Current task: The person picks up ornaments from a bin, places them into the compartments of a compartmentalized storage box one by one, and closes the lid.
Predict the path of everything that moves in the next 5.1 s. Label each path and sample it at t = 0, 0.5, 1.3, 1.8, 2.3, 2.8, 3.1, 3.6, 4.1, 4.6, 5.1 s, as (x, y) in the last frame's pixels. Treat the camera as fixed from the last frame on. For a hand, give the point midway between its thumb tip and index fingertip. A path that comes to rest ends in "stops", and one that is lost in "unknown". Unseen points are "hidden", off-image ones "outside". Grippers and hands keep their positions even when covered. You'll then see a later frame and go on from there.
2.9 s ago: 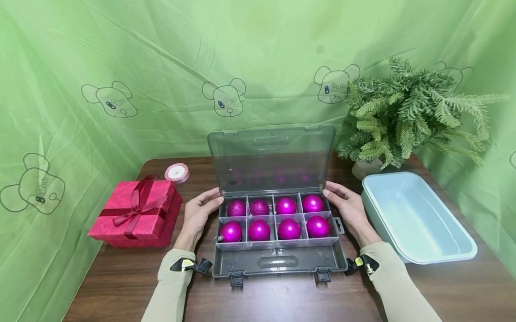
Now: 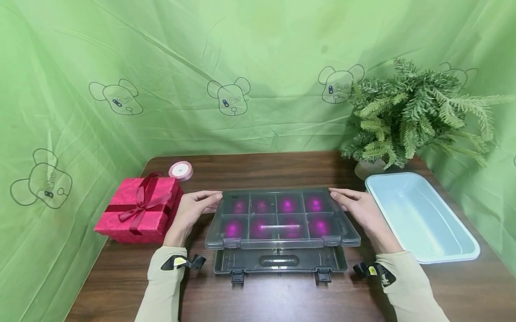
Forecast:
gray compartment storage box with hinged lid: (278, 225) (279, 227) (278, 228) (278, 227) (275, 220) (274, 213) (275, 212) (274, 213) (274, 206) (274, 195) (273, 188)
left hand: (217, 196) (219, 199) (219, 203) (219, 203) (218, 198) (218, 193) (218, 193) (216, 211) (218, 206) (219, 196) (220, 187)
right hand: (333, 190) (331, 197) (330, 204) (328, 201) (326, 194) (325, 191) (326, 189) (330, 204) (328, 199) (325, 189) (323, 180)

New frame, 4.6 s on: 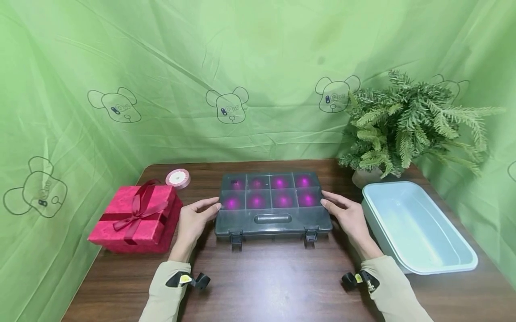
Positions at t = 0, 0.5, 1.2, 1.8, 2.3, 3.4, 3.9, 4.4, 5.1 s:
gray compartment storage box with hinged lid: (272, 203) (271, 195) (270, 186) (270, 183) stops
left hand: (216, 203) (217, 195) (219, 185) (219, 181) (220, 179) (219, 188) (218, 193) (219, 195) (227, 203)
right hand: (322, 197) (321, 188) (318, 180) (317, 177) (317, 174) (321, 184) (321, 189) stops

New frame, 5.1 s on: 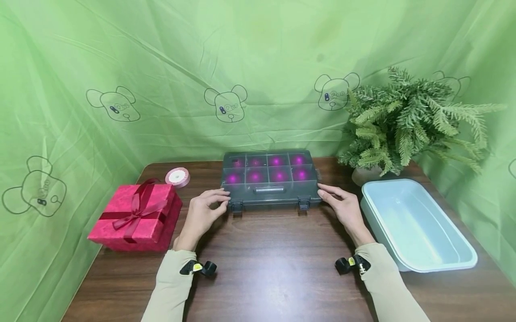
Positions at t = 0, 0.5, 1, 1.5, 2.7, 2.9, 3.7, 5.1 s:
right hand: (319, 189) (320, 188) (320, 189) (320, 189) (320, 190) (318, 190) (310, 200) (306, 201)

